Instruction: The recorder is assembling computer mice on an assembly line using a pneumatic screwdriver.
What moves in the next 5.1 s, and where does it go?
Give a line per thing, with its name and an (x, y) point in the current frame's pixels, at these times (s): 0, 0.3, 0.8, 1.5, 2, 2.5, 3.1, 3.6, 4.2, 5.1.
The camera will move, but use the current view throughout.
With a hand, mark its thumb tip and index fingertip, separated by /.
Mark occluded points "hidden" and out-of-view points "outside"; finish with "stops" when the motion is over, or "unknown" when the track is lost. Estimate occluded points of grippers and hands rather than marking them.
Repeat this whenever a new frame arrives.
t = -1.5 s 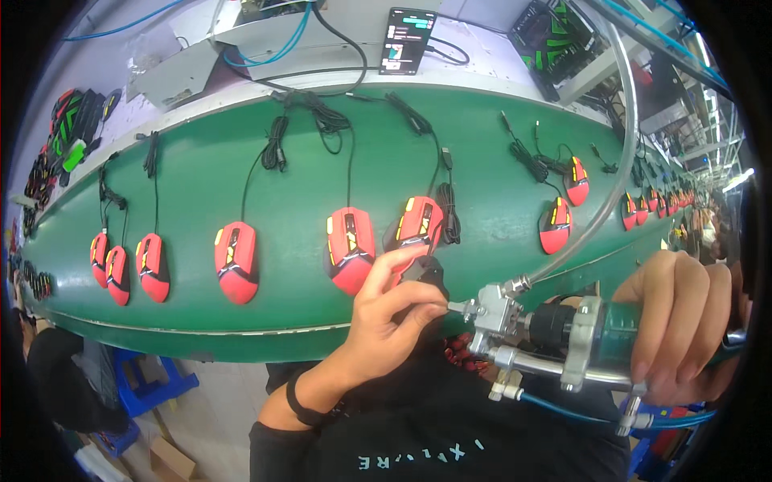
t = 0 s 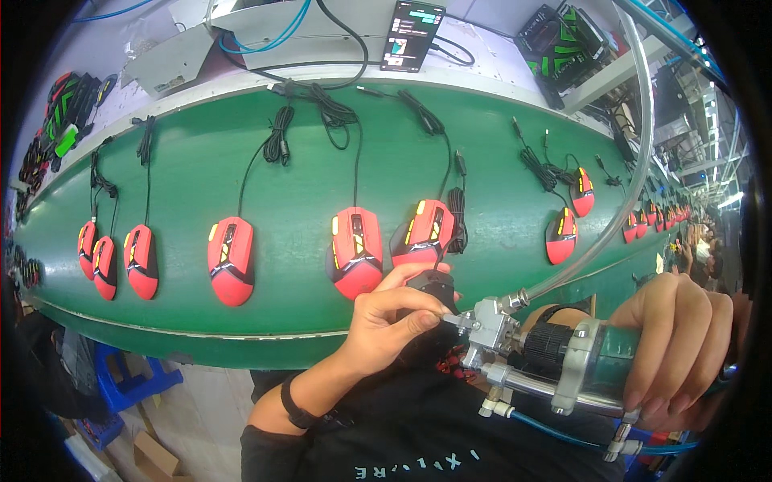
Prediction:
green pneumatic screwdriver: (597, 359) (608, 329) (585, 277) (598, 291) (587, 279) (587, 207) (571, 307) (558, 285) (584, 295) (498, 318)
red and black wired mouse: (428, 316) (402, 295) (397, 258) (385, 154) (305, 75) (304, 71) (372, 246) (369, 268) (364, 263) (339, 254)
left hand: (438, 321)/(443, 309) (428, 296)/(393, 221) (412, 237)/(405, 201) (384, 164)/(412, 141) (334, 89)/(372, 71) (336, 78)/(384, 67) (372, 208)/(383, 189) (375, 243)/(380, 209) (367, 238)/(374, 205) (339, 227)/(349, 196)
right hand: (671, 404)/(698, 390) (675, 367)/(693, 352) (700, 303)/(693, 320) (668, 351)/(672, 342) (684, 344)/(687, 346) (666, 353)/(719, 174) (676, 391)/(697, 344) (621, 353)/(643, 357) (650, 360)/(654, 364) (624, 369)/(617, 413)

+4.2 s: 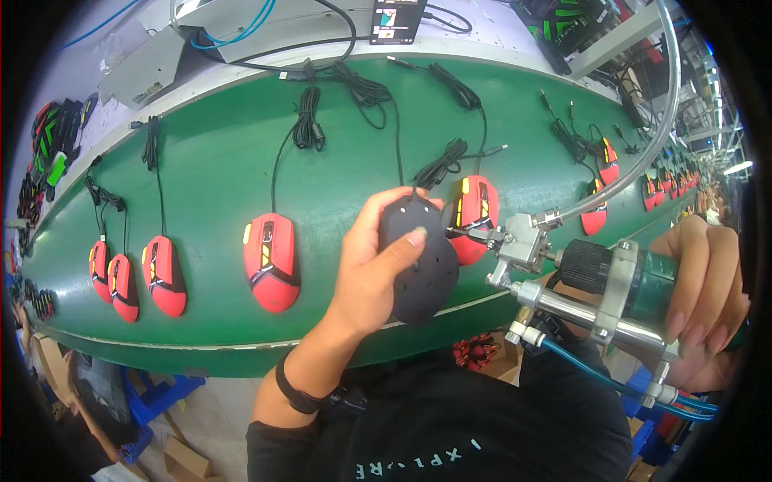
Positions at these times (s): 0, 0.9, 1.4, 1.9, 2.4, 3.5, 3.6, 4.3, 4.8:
green pneumatic screwdriver: (636, 280) (595, 322) (583, 323) (556, 318) (590, 367) (578, 341) (560, 345) (634, 420) (662, 419)
red and black wired mouse: (417, 259) (389, 253) (382, 254) (373, 259) (363, 247) (364, 259) (361, 259) (464, 128) (541, 183)
left hand: (421, 232)/(420, 194) (392, 224)/(394, 187) (384, 225)/(387, 187) (370, 226)/(376, 185) (326, 188)/(360, 162) (330, 198)/(368, 176) (331, 199)/(369, 178) (492, 125)/(460, 88) (538, 215)/(532, 159)
right hand: (692, 341)/(693, 343) (699, 365)/(684, 397) (723, 330)/(666, 396) (704, 358)/(662, 405) (650, 441)/(655, 413) (631, 444)/(653, 434) (619, 450)/(644, 443) unknown

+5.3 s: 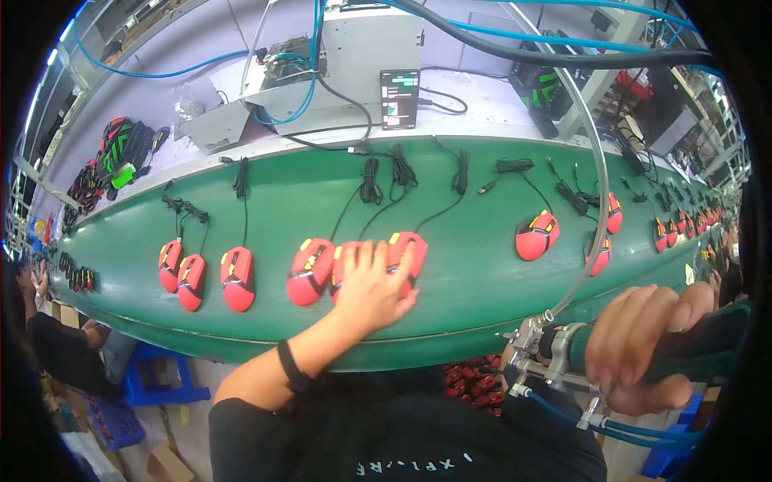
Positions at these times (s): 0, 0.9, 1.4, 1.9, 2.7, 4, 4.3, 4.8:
green pneumatic screwdriver: (585, 349) (463, 278) (487, 269) (441, 271) (440, 275) (407, 303) (370, 303) (426, 329)
red and black wired mouse: (404, 261) (389, 279) (386, 293) (379, 296) (375, 301) (338, 278) (329, 278) (331, 273)
red and black wired mouse: (352, 270) (316, 266) stops
red and black wired mouse: (310, 271) (291, 259) stops
left hand: (414, 290)/(410, 245) (393, 255)/(401, 241) (398, 273)/(403, 254) (391, 278)/(399, 257) (389, 282)/(396, 264) (343, 254)/(352, 237) (335, 255)/(344, 236) (318, 241)/(345, 230)
right hand: (668, 413)/(683, 305) (509, 361)/(483, 232) (598, 325)/(548, 297) (549, 340)/(488, 280) (536, 355)/(489, 312) (463, 421)/(420, 313) (394, 407)/(360, 254) (444, 420)/(450, 374)

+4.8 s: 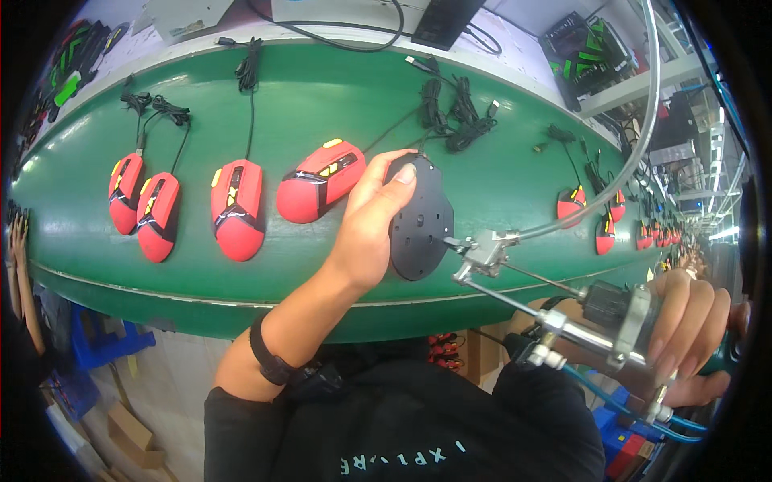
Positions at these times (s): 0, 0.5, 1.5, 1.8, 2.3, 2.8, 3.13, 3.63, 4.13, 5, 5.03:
green pneumatic screwdriver: (645, 319) (591, 317) (612, 312) (624, 347) (572, 348) (626, 371) (591, 356) (610, 423) (617, 414) (570, 263) (566, 261)
red and black wired mouse: (419, 217) (429, 231) (378, 193) (373, 196) (379, 207) (362, 202) (362, 202) (487, 209) (460, 205) stops
red and black wired mouse: (384, 202) (384, 202) (384, 202) (384, 202) (384, 202) (384, 202) (384, 202) (384, 202) (375, 206) (347, 233) (348, 234)
left hand: (401, 169)/(423, 159) (412, 181)/(440, 171) (332, 137)/(374, 127) (331, 138)/(372, 132) (339, 145)/(386, 141) (326, 142)/(369, 139) (328, 149)/(358, 138) (499, 240)/(497, 184) (387, 227)/(399, 168) (375, 235)/(385, 189) (374, 237)/(384, 190)
right hand: (708, 377)/(698, 353) (694, 419)/(730, 320) (711, 388)/(679, 351) (660, 406)/(674, 386) unknown

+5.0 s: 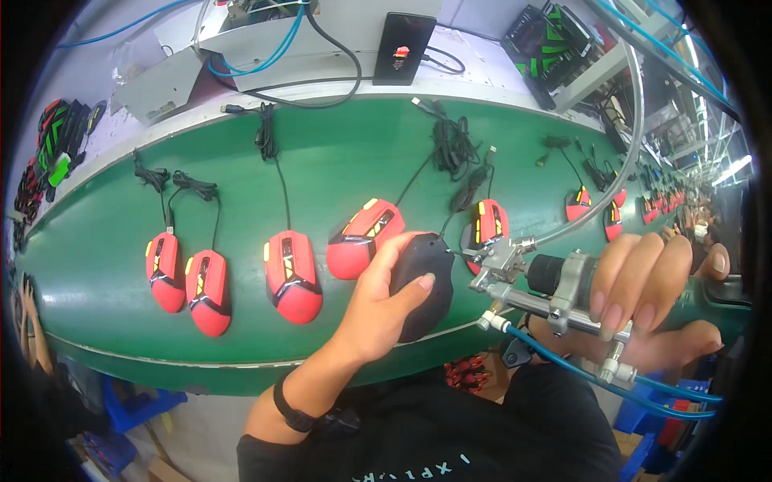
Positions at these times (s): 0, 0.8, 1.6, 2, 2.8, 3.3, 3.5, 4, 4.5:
green pneumatic screwdriver: (589, 282) (586, 291) (561, 290) (621, 324) (529, 364) (502, 363) (559, 353) (561, 363) (529, 384)
red and black wired mouse: (421, 287) (414, 296) (385, 308) (353, 301) (252, 324) (245, 321) (228, 321) (259, 338) (237, 358)
left hand: (429, 280)/(428, 238) (426, 280)/(424, 241) (421, 286)/(423, 249) (372, 246)/(391, 220) (341, 242)/(369, 217) (325, 241)/(354, 219) (323, 240)/(348, 215) (344, 244)/(367, 222) (357, 252)/(376, 227)
right hand: (701, 357)/(716, 250) (701, 371)/(720, 267) (694, 378)/(716, 254) unknown

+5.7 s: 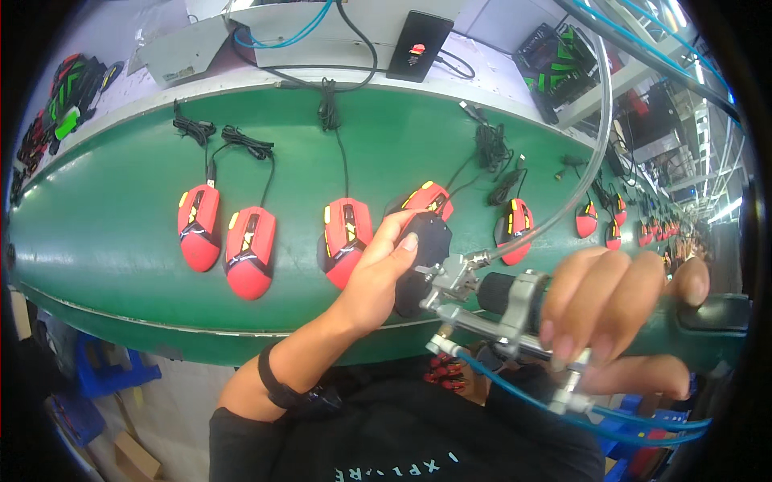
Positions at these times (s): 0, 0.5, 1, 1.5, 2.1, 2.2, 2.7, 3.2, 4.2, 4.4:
green pneumatic screwdriver: (545, 306) (579, 333) (529, 341) (509, 351) (617, 406) (626, 391) (674, 342) (595, 273) (528, 286) (572, 301)
red and black wired mouse: (421, 263) (388, 236) (391, 236) (385, 243) (468, 227) (468, 238) (463, 253) stops
red and black wired mouse: (423, 205) (423, 205) (423, 205) (423, 205) (423, 205) (423, 205) (424, 202) (382, 271) (359, 286) (352, 279)
left hand: (418, 235)/(431, 214) (357, 200)/(378, 182) (365, 204)/(382, 182) (357, 204)/(378, 187) (485, 248)/(493, 216) (475, 256)/(484, 218) (422, 221)/(422, 174) (390, 244)/(394, 210) (386, 267)/(390, 231) (384, 263)/(388, 227)
right hand: (664, 408)/(697, 273) (689, 407)/(716, 296) (659, 433)/(696, 293) (635, 462)/(688, 330) unknown

